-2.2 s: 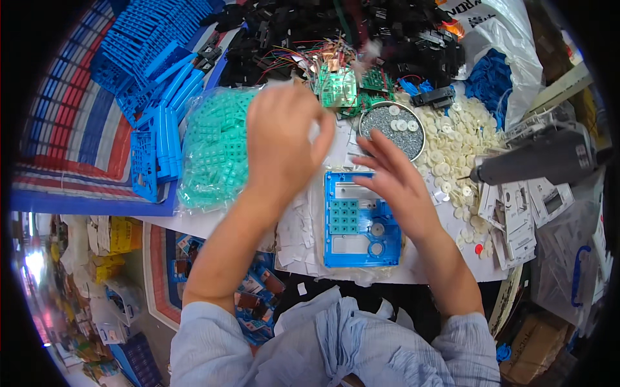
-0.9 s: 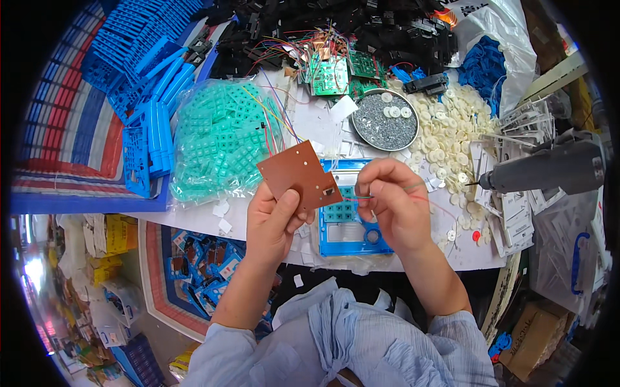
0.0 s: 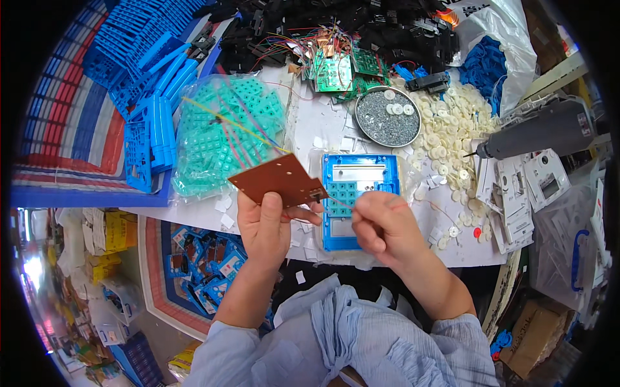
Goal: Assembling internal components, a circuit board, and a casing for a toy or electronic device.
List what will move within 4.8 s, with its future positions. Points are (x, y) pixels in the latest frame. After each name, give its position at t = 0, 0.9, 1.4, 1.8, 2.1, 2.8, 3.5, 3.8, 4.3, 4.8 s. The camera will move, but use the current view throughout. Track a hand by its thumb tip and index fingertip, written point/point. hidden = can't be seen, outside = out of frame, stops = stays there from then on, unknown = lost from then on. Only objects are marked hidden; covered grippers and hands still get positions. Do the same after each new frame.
brown circuit board with wires: (278, 183) (348, 249) (358, 204) (351, 200) (348, 199) (353, 192) (346, 198) stops
gray electric screwdriver: (538, 134) (538, 134) (538, 134) (538, 134) (538, 134) (538, 134) (532, 143) (504, 158) (489, 193) (506, 188)
left hand: (268, 193)/(274, 166) (342, 269)/(342, 238) (343, 291)/(341, 234) (337, 264)/(336, 218) (338, 267)/(340, 216) (334, 227)/(341, 210) (394, 123)/(384, 122) (394, 184)/(392, 179) (379, 211)/(385, 202) (397, 128)/(394, 123)
right hand: (360, 200)/(352, 217) (364, 243)/(359, 219) (363, 199)/(365, 179) (358, 193)/(358, 165) (376, 201)/(387, 149) (354, 267)/(356, 220) (556, 143)/(550, 109) (508, 151)/(493, 118) (487, 211)/(477, 172) (506, 192)/(496, 165)

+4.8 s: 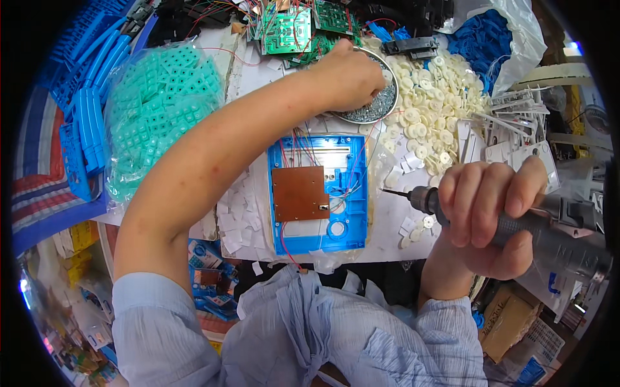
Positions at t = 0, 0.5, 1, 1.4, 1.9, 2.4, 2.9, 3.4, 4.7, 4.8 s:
gray electric screwdriver: (518, 226) (460, 242) (423, 206) (413, 197) (353, 285) (346, 272) (332, 296) (303, 298) (325, 205) (326, 203)
left hand: (368, 98)/(365, 92) (369, 61)/(363, 61) (306, 160)/(304, 155) (299, 205)/(295, 199) (301, 219)/(304, 211) (261, 211)/(263, 200) (283, 223)/(283, 214) (292, 224)/(293, 218) (290, 242)/(287, 222) (292, 244)/(286, 221)
right hand: (523, 250)/(516, 199) (429, 259)/(430, 190) (346, 203)/(375, 166) (315, 193)/(349, 170) (332, 319)/(366, 234) (279, 278)/(327, 229) (260, 288)/(299, 247) (291, 338)/(320, 259) (235, 204)/(276, 179) (248, 207)/(277, 171)

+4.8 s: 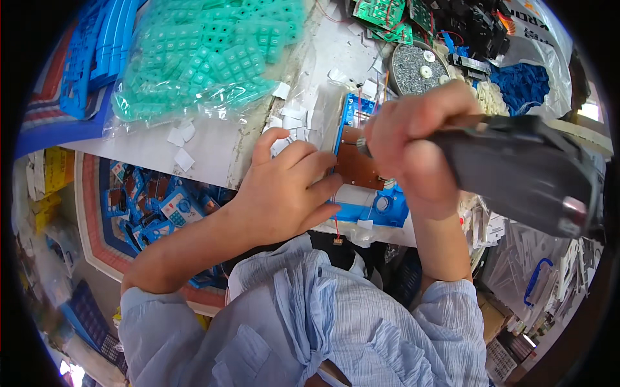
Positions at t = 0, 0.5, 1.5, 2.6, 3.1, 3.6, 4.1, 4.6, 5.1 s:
gray electric screwdriver: (489, 169) (549, 140) stops
left hand: (328, 211)/(332, 185) (342, 226)/(350, 221) (337, 207)/(341, 195) (331, 198)/(344, 191) (332, 200)/(342, 194) (331, 200)/(341, 194) (331, 204)/(344, 197) (341, 200)/(350, 196) (345, 192)/(348, 186)
right hand: (414, 151)/(427, 127) (544, 169)/(574, 148) (363, 197)/(362, 195) (363, 197)/(362, 195) (365, 195)/(364, 193) (365, 197)/(363, 194) (365, 197)/(365, 196) (365, 210)/(371, 198) (358, 222)/(360, 209)

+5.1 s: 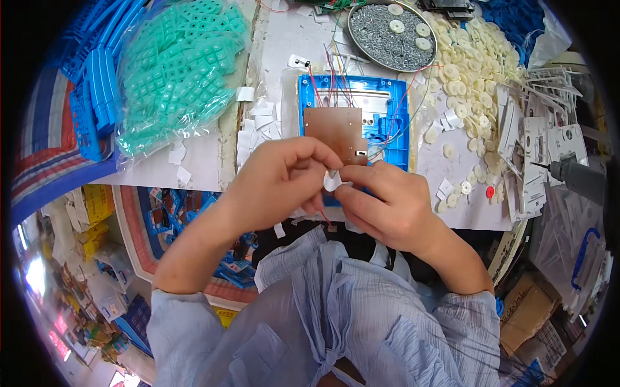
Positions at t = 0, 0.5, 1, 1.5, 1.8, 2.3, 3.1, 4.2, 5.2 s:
left hand: (326, 176)/(332, 170) (325, 183)/(324, 175) (324, 175)/(320, 170) (315, 172)/(309, 168) (282, 188)/(265, 178) (302, 213)/(287, 214) (334, 195)/(339, 187) (344, 207)/(358, 191) (308, 202)/(327, 180)
right hand: (349, 206)/(343, 192) (357, 203)/(347, 192) (354, 199)/(343, 181) (355, 212)/(345, 179) (362, 217)/(334, 174) (355, 222)/(330, 181) (367, 217)/(370, 201) (396, 199)/(398, 192) (402, 199)/(410, 192)

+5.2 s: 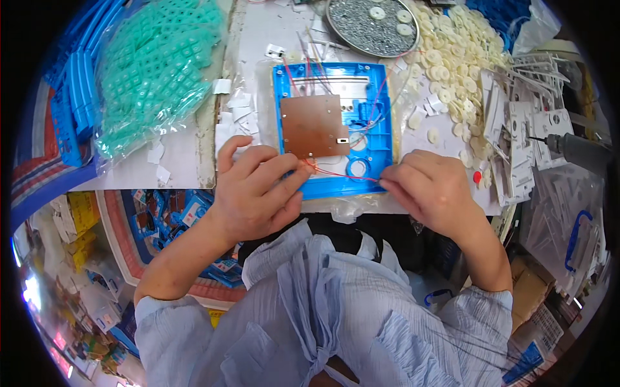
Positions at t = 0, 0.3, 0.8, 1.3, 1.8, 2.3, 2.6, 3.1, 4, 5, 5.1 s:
left hand: (290, 195)/(308, 171) (288, 192)/(311, 170) (289, 190)/(310, 171) (286, 188)/(308, 171) (341, 218)/(364, 198) (340, 216)/(363, 197) (354, 210)/(368, 196) (307, 189)/(328, 169) (338, 206)/(351, 197) (341, 212)/(372, 195) (340, 212)/(372, 195)
right hand: (387, 186)/(395, 179) (393, 200)/(397, 193) (389, 210)/(390, 203) (393, 210)/(389, 198) (381, 197)/(380, 191) (383, 190)/(385, 193) (385, 190)/(388, 194) (400, 172)/(394, 167) (384, 200)/(385, 190) (386, 196)/(390, 189) (389, 194)/(392, 186)

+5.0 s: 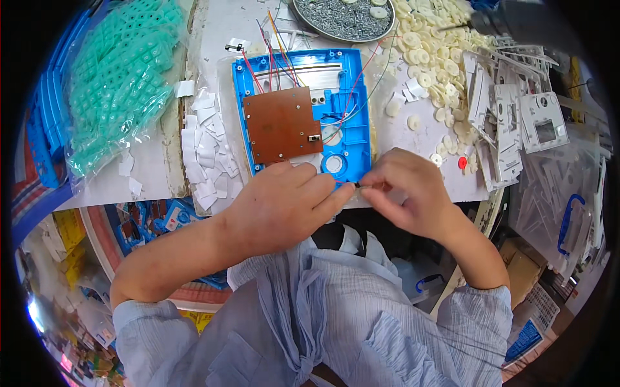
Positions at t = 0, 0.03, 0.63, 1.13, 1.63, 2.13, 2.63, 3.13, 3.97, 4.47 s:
left hand: (319, 210)/(351, 190) (318, 210)/(350, 191) (325, 210)/(353, 188) (290, 160)/(294, 137) (278, 131)/(289, 85) (277, 155)/(306, 126) (285, 67)/(271, 62) (304, 84)/(308, 75) (308, 67)/(302, 66) (307, 107)/(308, 91)
right hand: (366, 189)/(370, 182) (369, 188)/(372, 179) (362, 178)/(367, 169) (294, 74)/(310, 67) (307, 131)/(301, 121) (293, 31)/(266, 27) (333, 74)/(337, 67) (344, 134)/(344, 127) (335, 131)/(336, 122) (337, 131)/(336, 119)

